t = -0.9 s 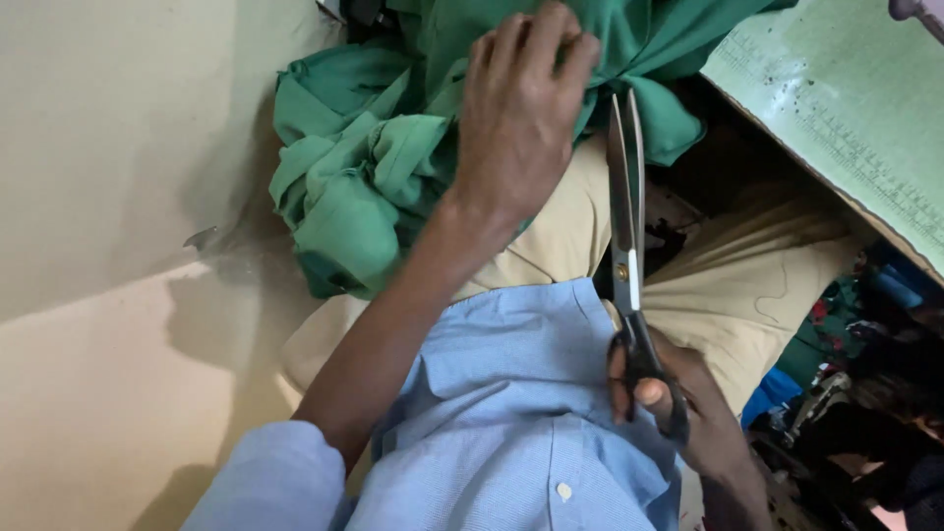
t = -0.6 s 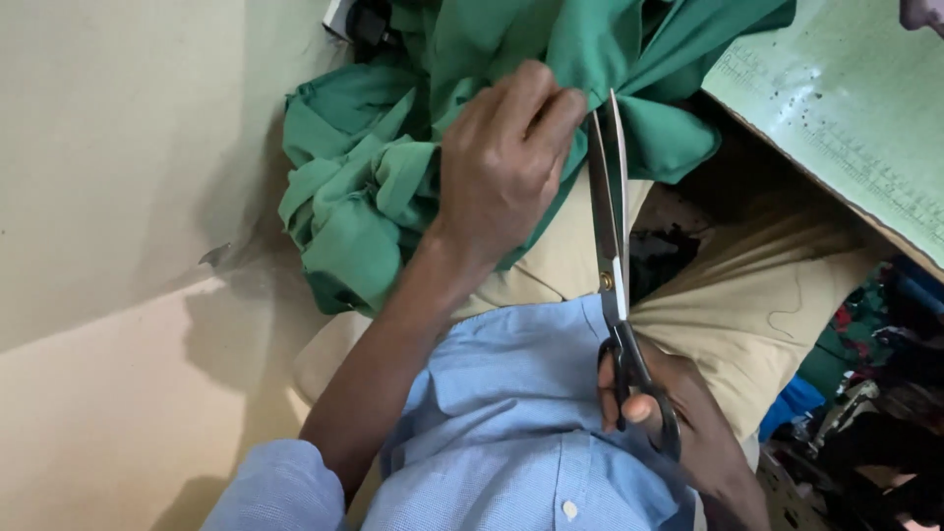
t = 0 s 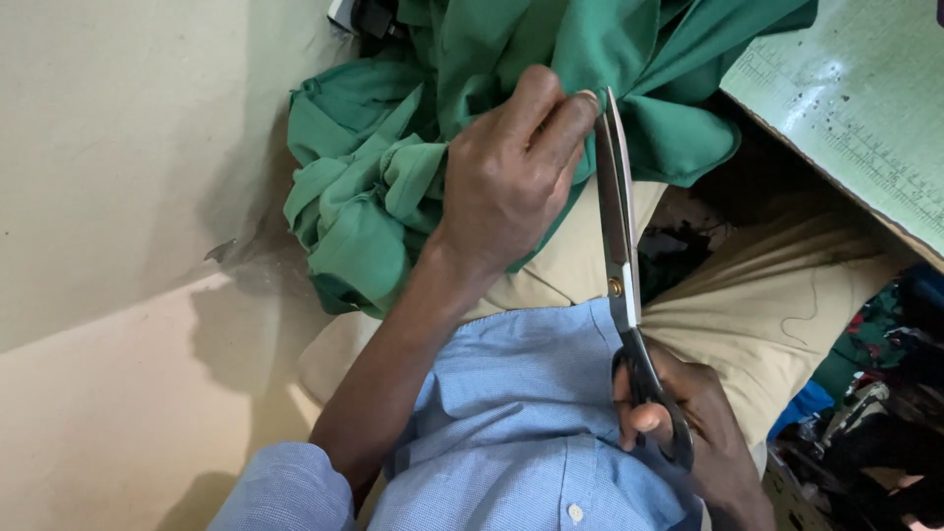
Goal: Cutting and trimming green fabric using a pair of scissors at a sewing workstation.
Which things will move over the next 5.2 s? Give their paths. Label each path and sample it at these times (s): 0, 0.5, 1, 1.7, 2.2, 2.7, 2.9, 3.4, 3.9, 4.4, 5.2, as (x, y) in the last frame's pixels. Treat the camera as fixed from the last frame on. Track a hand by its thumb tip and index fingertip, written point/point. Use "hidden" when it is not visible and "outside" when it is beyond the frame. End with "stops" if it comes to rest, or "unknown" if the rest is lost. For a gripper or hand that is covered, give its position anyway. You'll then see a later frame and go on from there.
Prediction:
black-handled tailor scissors: (619, 288) (625, 303) (773, 294) (726, 232) (750, 112) outside outside outside (616, 311) (625, 273) (627, 304)
green fabric garment: (472, 96) (450, 105) (696, 120) (556, 120) (578, 36) (557, 64) (549, 62) (581, 6) (457, 58) (439, 81) (450, 91)
left hand: (589, 102)/(579, 119) (562, 108)/(561, 81) (656, 24)/(750, 22) (521, 227)/(485, 226) (590, 78)/(570, 32) (524, 107)/(493, 61) (479, 76)/(515, 17) (593, 47)/(604, 46) (577, 79)/(575, 81) (560, 73)/(556, 88) (563, 108)/(559, 126)
right hand: (637, 402)/(618, 416) (638, 410)/(628, 428) (806, 482)/(695, 415) (574, 292)/(650, 220) outside (680, 62)/(736, 42) (711, 18)/outside (817, 69)/outside (638, 431)/(626, 429) (633, 395)/(633, 380) (637, 421)/(637, 420)

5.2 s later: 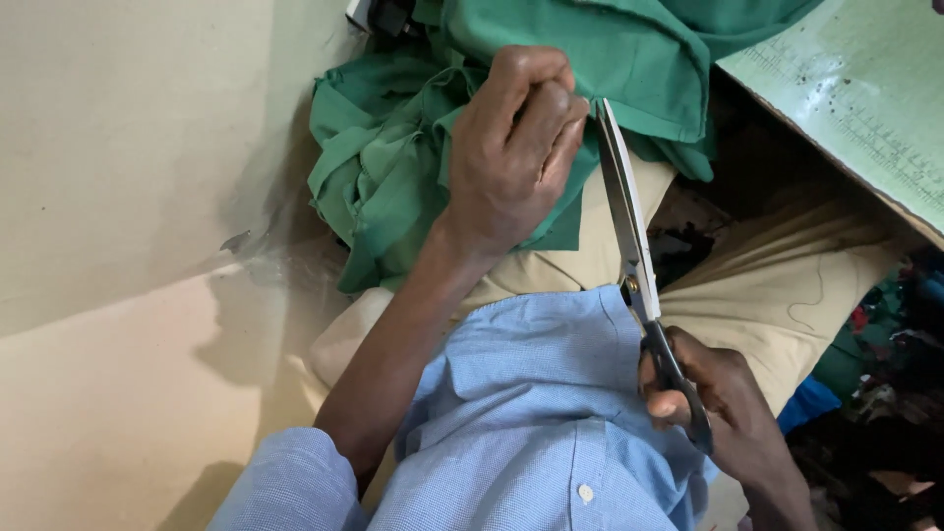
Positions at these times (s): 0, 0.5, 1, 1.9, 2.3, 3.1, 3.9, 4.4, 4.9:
black-handled tailor scissors: (639, 285) (635, 282) (643, 290) (665, 329) (675, 304) (657, 316) (656, 327) (657, 336) (658, 335)
green fabric garment: (472, 74) (471, 78) (452, 82) (537, 86) (572, 77) (541, 91) (540, 99) (548, 104) (539, 106)
left hand: (579, 91)/(576, 105) (577, 86)/(574, 112) (567, 90)/(559, 113) (695, 91)/(690, 109) (711, 105)/(712, 126) (701, 111)/(701, 119) (678, 115)/(671, 142) (708, 149)/(711, 168) (700, 151)/(707, 156)
right hand: (651, 395)/(649, 400) (641, 395)/(646, 395) (649, 392)/(651, 402) (684, 425)/(626, 436) (706, 419)/(618, 411) (671, 424)/(609, 427) (674, 434)/(607, 431) (654, 449)/(613, 444) (643, 445)/(617, 443)

